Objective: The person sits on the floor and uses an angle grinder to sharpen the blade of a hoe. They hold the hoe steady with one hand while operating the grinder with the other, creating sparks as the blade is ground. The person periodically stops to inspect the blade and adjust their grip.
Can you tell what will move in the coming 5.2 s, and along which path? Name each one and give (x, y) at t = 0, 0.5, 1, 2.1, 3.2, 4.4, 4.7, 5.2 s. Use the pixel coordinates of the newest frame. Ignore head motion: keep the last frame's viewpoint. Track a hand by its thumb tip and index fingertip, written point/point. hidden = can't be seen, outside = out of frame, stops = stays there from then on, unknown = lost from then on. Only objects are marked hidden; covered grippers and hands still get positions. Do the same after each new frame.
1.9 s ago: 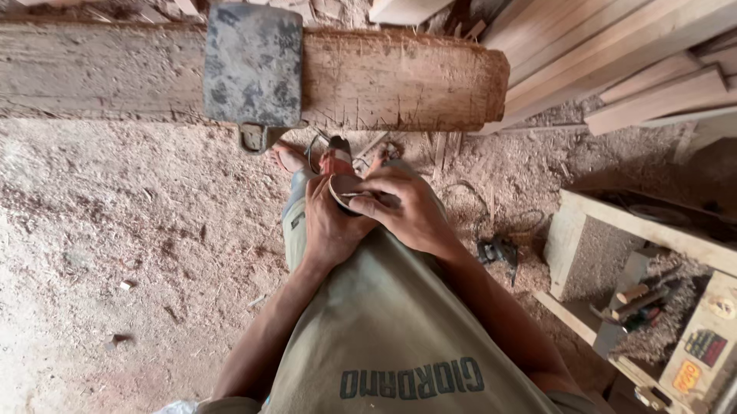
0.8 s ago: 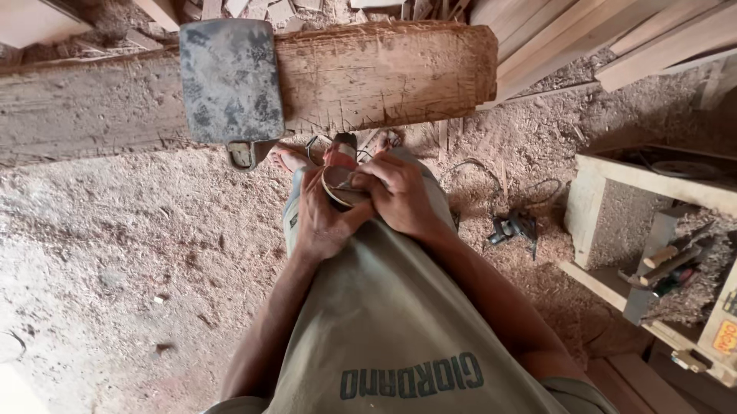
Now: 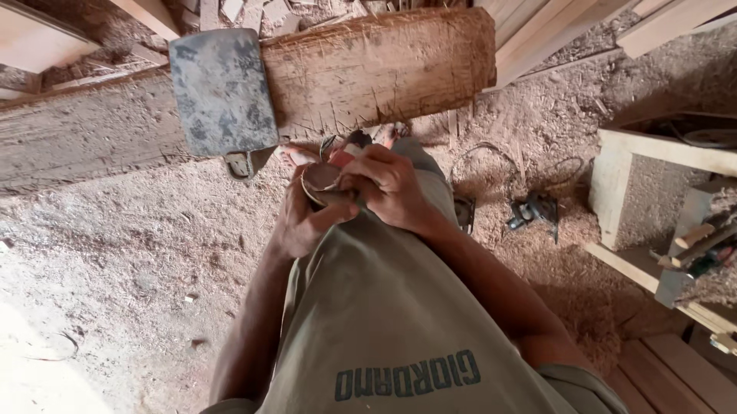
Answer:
red and black angle grinder: (337, 164) (332, 172) (336, 189) (332, 214) (356, 176) (364, 172) (345, 183) (358, 169)
worn round sanding disc: (322, 179) (315, 182) (315, 197) (313, 199) (345, 186) (321, 176) (320, 180) (331, 180)
left hand: (345, 210)/(344, 195) (346, 212)/(344, 197) (344, 228)/(349, 212) (321, 235)/(344, 192) (368, 212)/(366, 199) (323, 206)/(343, 171) (321, 210)/(340, 194) (334, 210)/(341, 192)
right hand: (348, 176)/(344, 171) (343, 195)/(339, 186) (341, 211)/(334, 197) (333, 205)/(338, 202) (366, 186)/(359, 175) (421, 150)/(422, 132) (352, 211)/(342, 182) (345, 211)/(350, 206)

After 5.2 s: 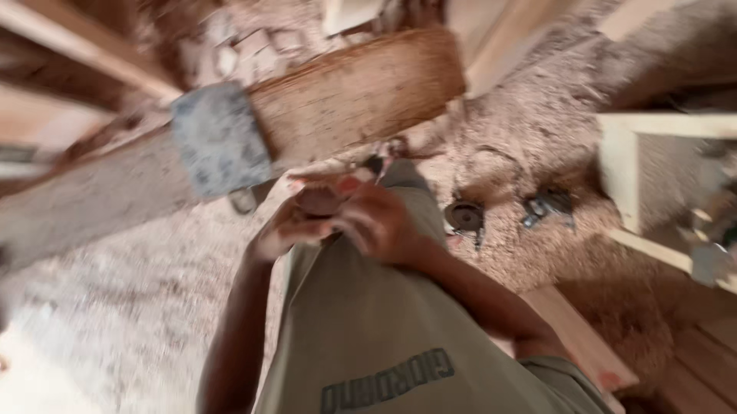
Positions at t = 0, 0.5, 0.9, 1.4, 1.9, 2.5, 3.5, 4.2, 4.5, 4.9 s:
red and black angle grinder: (343, 189) (345, 183) (343, 183) (317, 201) (328, 229) (349, 218) (329, 190) (328, 213) (329, 198) (326, 209)
worn round sanding disc: (318, 201) (333, 200) (337, 198) hidden hidden hidden hidden hidden hidden hidden
left hand: (325, 229)/(332, 212) (343, 215)/(345, 190) (351, 218)/(348, 195) (342, 205)/(338, 188) (343, 221)/(351, 210) (365, 211)/(366, 204) (337, 183)/(323, 181) (326, 208)/(346, 200) (343, 189)/(346, 188) (311, 188)/(340, 190)
right hand: (333, 228)/(337, 223) (353, 217)/(351, 210) (362, 201)/(360, 202) (348, 210)/(350, 196) (352, 138)/(347, 130) (349, 154)/(348, 150) (339, 135)/(336, 135) (330, 150)/(319, 152) (317, 141)/(308, 143) (321, 145)/(314, 149)

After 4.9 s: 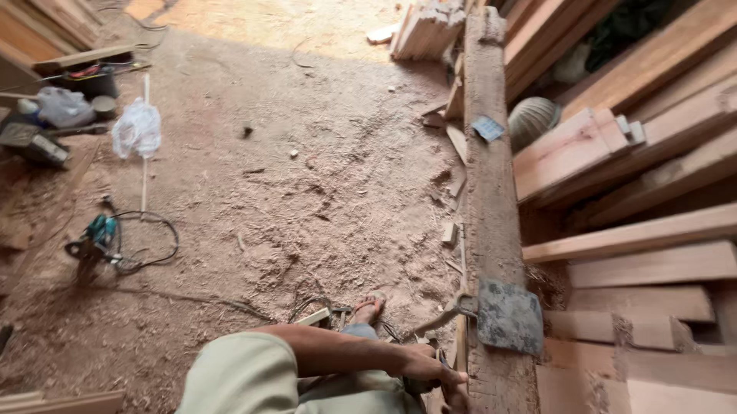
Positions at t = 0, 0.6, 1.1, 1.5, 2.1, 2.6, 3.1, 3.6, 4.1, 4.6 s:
red and black angle grinder: (431, 374) (439, 402) (460, 388) (446, 374) (447, 369) (446, 354) (446, 354) (441, 376) (448, 404) outside
worn round sanding disc: hidden hidden (490, 360) (517, 365) (491, 368) (514, 360) (472, 368) outside outside (606, 375)
left hand: (465, 381)/(437, 394) outside (479, 367)/(457, 381) (478, 367)/(453, 387) (467, 390)/(450, 382) (445, 397)/(451, 371) (436, 391)/(435, 380) (442, 393)/(440, 394) outside (457, 400)/(453, 408)
right hand: (454, 381)/(452, 373) (462, 413)/(457, 400) outside (477, 384)/(478, 380) (451, 370)/(450, 366) (459, 366)/(460, 355) (456, 359)/(445, 370) outside (427, 410)/(461, 385) outside

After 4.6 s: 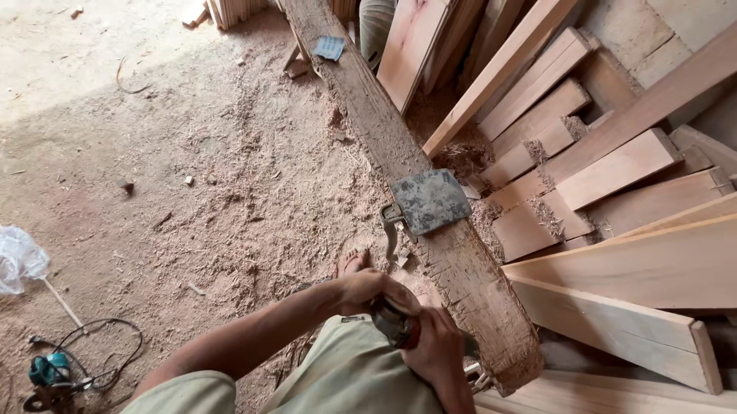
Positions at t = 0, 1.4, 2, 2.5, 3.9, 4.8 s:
red and black angle grinder: (403, 328) (441, 289) (443, 289) (442, 295) (451, 304) (436, 306)
left hand: (410, 294)/(417, 301) (424, 236)/(420, 250) (421, 232)/(402, 241) (420, 247)/(400, 249) (432, 261)/(438, 250) (429, 280)/(427, 274)
right hand: (407, 334)/(417, 310) (438, 284)/(450, 275) (436, 293)/(453, 274) (434, 286)/(454, 280) (440, 311)/(459, 288) (429, 306)/(445, 287)

